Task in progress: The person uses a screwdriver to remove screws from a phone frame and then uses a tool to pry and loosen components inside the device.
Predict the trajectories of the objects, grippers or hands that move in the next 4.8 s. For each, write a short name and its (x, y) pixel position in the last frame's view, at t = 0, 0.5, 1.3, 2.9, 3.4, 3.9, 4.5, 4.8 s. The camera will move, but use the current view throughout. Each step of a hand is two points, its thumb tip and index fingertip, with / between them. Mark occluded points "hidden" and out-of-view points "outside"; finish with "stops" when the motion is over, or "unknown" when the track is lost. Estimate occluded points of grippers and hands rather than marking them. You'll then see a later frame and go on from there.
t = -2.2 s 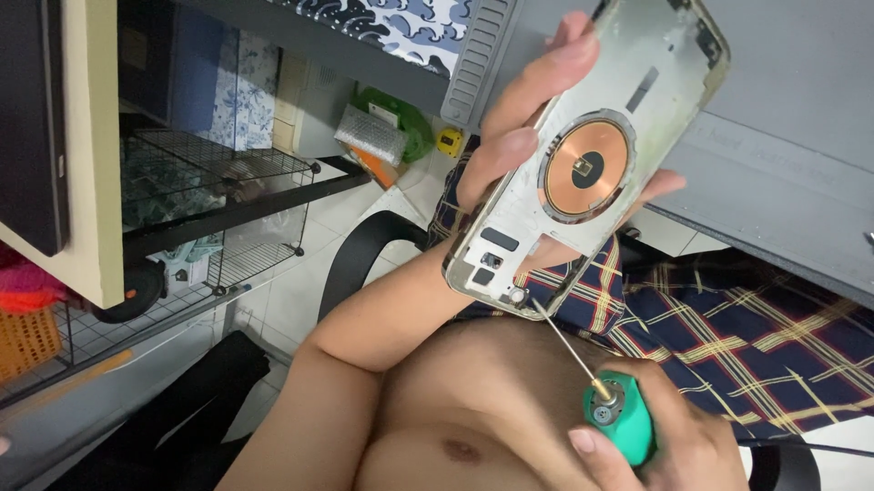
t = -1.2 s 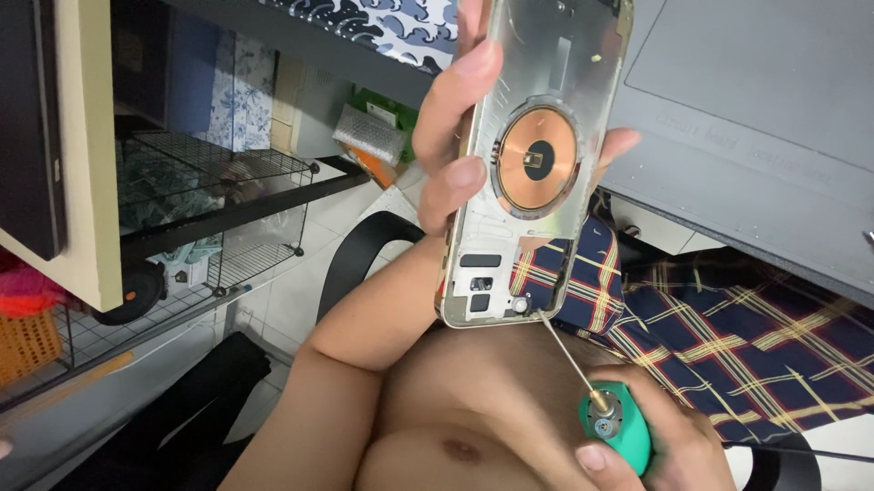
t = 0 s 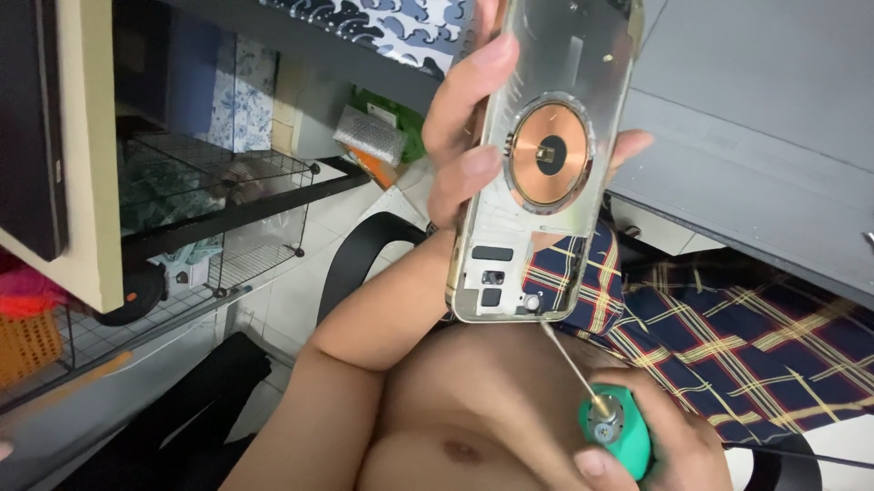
opened silver phone frame: (548, 147) (540, 148) (717, 99) (648, 111) stops
green electric rotary tool: (612, 426) (609, 422) (661, 461) hidden hidden (715, 434) (676, 452) (753, 461)
left hand: (614, 170)/(496, 138) (526, 163)/(498, 63) (637, 188)/outside outside (583, 335)/(622, 309) (708, 364)/(734, 304) (647, 432)/(684, 377) (667, 224)/(656, 130)
right hand: (580, 450)/(589, 390) (575, 446)/(588, 389) outside/(623, 404) unknown

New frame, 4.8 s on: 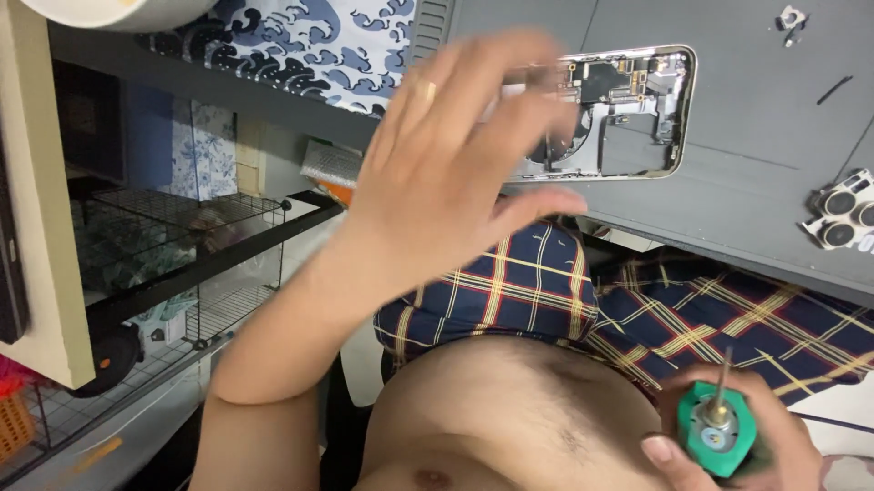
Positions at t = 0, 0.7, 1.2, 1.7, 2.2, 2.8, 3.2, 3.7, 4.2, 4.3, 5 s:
opened silver phone frame: (571, 117) (616, 197) (637, 312) (633, 317) (635, 317) (635, 314) stops
green electric rotary tool: (717, 428) (758, 432) (712, 415) (708, 415) (712, 421) (711, 429) (706, 431) (700, 427) (692, 429) (691, 432) (715, 445)
left hand: (596, 217)/(567, 134) (573, 259)/(597, 93) (572, 356)/(636, 213) (570, 357)/(644, 231) (571, 359)/(639, 229) (570, 357)/(637, 225) (576, 354)/(637, 220) (572, 353)/(636, 223) (574, 353)/(626, 218) (576, 352)/(624, 217) (578, 355)/(602, 255)
right hand: (639, 434)/(668, 387) (703, 445)/(713, 390) (647, 418)/(690, 362) (646, 421)/(686, 342) (647, 427)/(691, 343) (647, 431)/(700, 357) (642, 434)/(702, 398) (638, 434)/(683, 371) (629, 441)/(670, 346) (628, 443)/(670, 346) (649, 457)/(685, 367)

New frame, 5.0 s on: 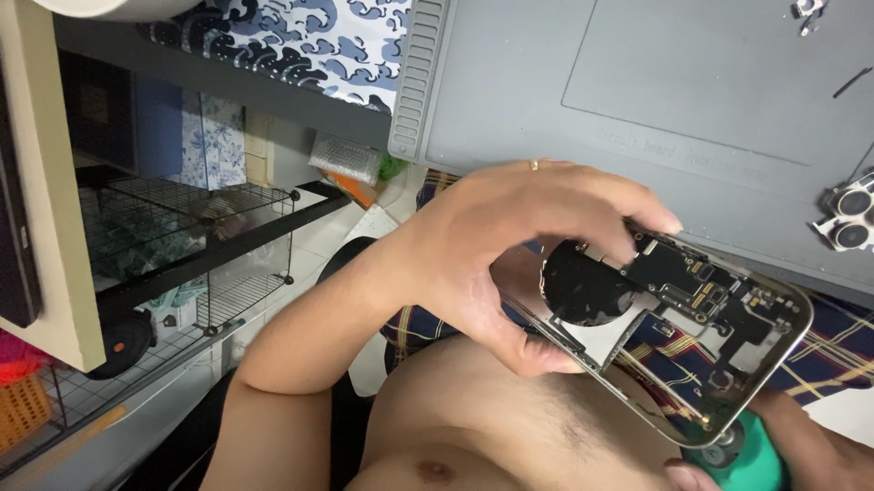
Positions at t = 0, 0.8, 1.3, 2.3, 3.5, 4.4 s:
opened silver phone frame: (647, 319) (681, 296) stops
green electric rotary tool: (731, 453) (776, 447) (743, 419) (699, 394) (700, 387) (692, 393)
left hand: (589, 361)/(618, 259) (621, 327)/(634, 333) (610, 330)/(637, 335) (603, 335)/(629, 333) stops
right hand: (661, 462)/(700, 371) (695, 458)/(737, 378) (676, 435)/(724, 364) (651, 420)/(679, 352) (653, 419)/(681, 350) (645, 421)/(673, 355)

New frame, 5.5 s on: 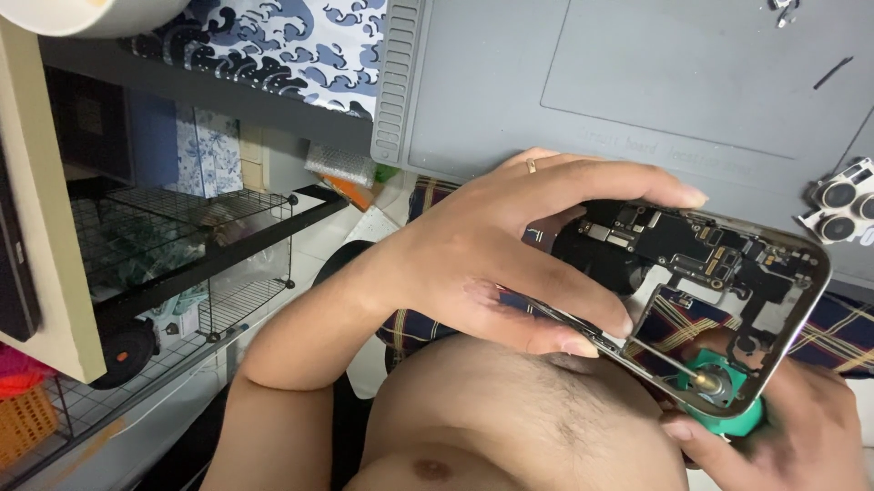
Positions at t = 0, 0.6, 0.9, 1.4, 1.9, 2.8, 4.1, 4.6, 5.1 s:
opened silver phone frame: (669, 293) (669, 293) (671, 293) (671, 295) (662, 294) (661, 302) (664, 309) stops
green electric rotary tool: (718, 391) (701, 386) (701, 381) (694, 383) (715, 377) (712, 367) (708, 370) (715, 375) (709, 370)
left hand: (601, 335)/(621, 338) (597, 334)/(622, 337) (597, 332)/(619, 339) (596, 337)/(622, 337) (585, 340)/(617, 324) (588, 351)/(635, 301) (596, 354)/(635, 310) stops
right hand: (664, 421)/(695, 349) (654, 418)/(682, 348) (654, 413)/(682, 343) (652, 413)/(673, 345) (667, 402)/(699, 337) (671, 391)/(706, 329) (668, 396)/(704, 332) (670, 398)/(707, 332) (665, 397)/(699, 327)

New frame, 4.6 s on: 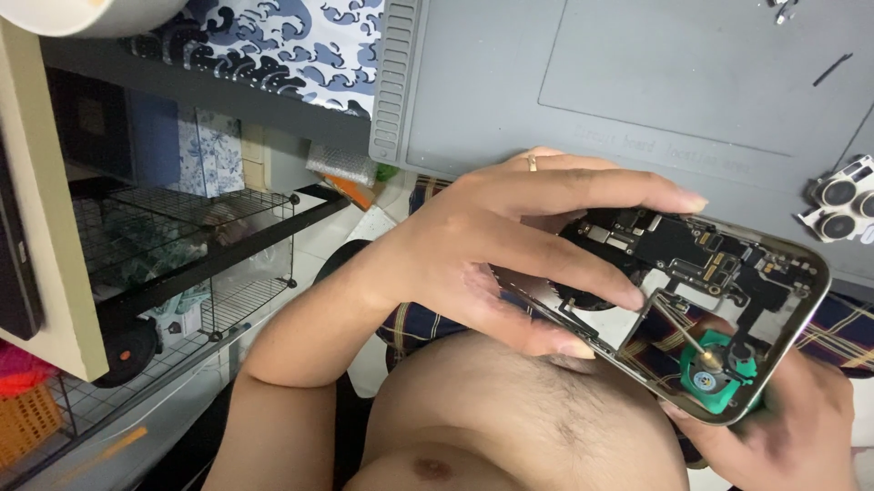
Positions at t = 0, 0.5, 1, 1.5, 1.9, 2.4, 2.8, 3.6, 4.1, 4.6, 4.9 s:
opened silver phone frame: (662, 300) (664, 304) (663, 305) (664, 305) (664, 306) (664, 307) (661, 305) (662, 303) (660, 301) (545, 163) (585, 169)
green electric rotary tool: (716, 371) (710, 366) (705, 369) (703, 372) (699, 375) (700, 372) (690, 377) (687, 379) (726, 385) (730, 408) (678, 436)
left hand: (592, 348)/(632, 305) (592, 348)/(631, 306) (590, 348)/(629, 309) (595, 349)/(630, 309) (595, 350)/(629, 310) (597, 350)/(631, 311) (592, 351)/(632, 311) (589, 350)/(630, 311) (594, 348)/(621, 301) (549, 214)/(589, 156) (539, 398)/(609, 241)
right hand: (670, 395)/(708, 328) (666, 393)/(700, 323) (661, 398)/(697, 325) (657, 399)/(690, 330) (655, 400)/(687, 333) (653, 404)/(687, 330) (647, 407)/(671, 340) (646, 408)/(668, 342) (683, 418)/(689, 356) (743, 444)/(677, 379) (639, 423)/(619, 413)

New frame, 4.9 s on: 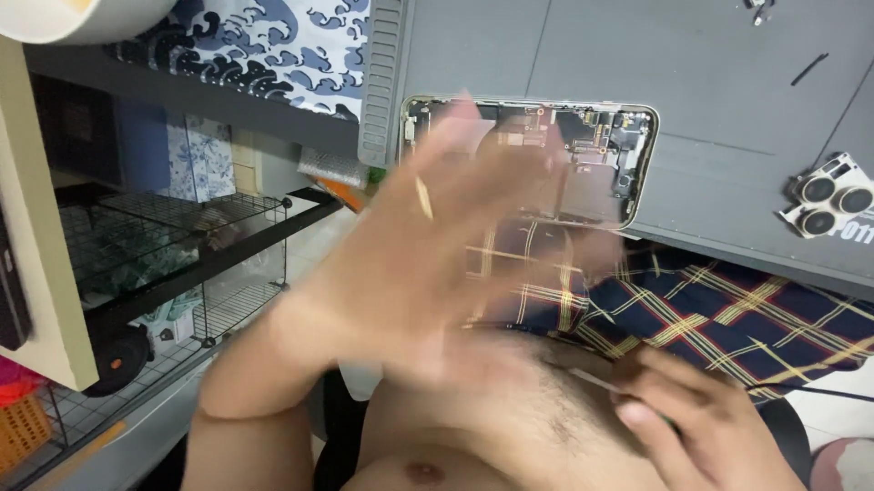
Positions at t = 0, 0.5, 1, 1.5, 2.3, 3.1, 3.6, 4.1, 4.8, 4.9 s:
opened silver phone frame: (527, 162) (527, 162) (527, 162) (527, 162) (527, 162) (527, 162) (527, 162) (553, 59) (636, 243) (641, 246)
green electric rotary tool: (669, 423) (650, 451) (662, 409) (672, 371) (687, 315) (811, 400) (858, 395) (806, 438) (764, 344) (765, 345)
left hand: (532, 386)/(598, 229) (506, 407)/(473, 411) (510, 328)/(540, 325) (588, 291)/(595, 255) (617, 256)/(587, 265) (624, 227)/(705, 229) (724, 178)/outside (576, 230)/outside (581, 160)/(756, 210) (589, 160)/(757, 209)
right hand: (631, 411)/(612, 402) (622, 443)/(634, 454) (554, 449)/(573, 456) (634, 383)/(642, 356) (650, 304)/(631, 290) (790, 371)/(753, 375) outside/(806, 360) (817, 450)/(758, 397) (707, 337)/(770, 301) (707, 337)/(769, 302)

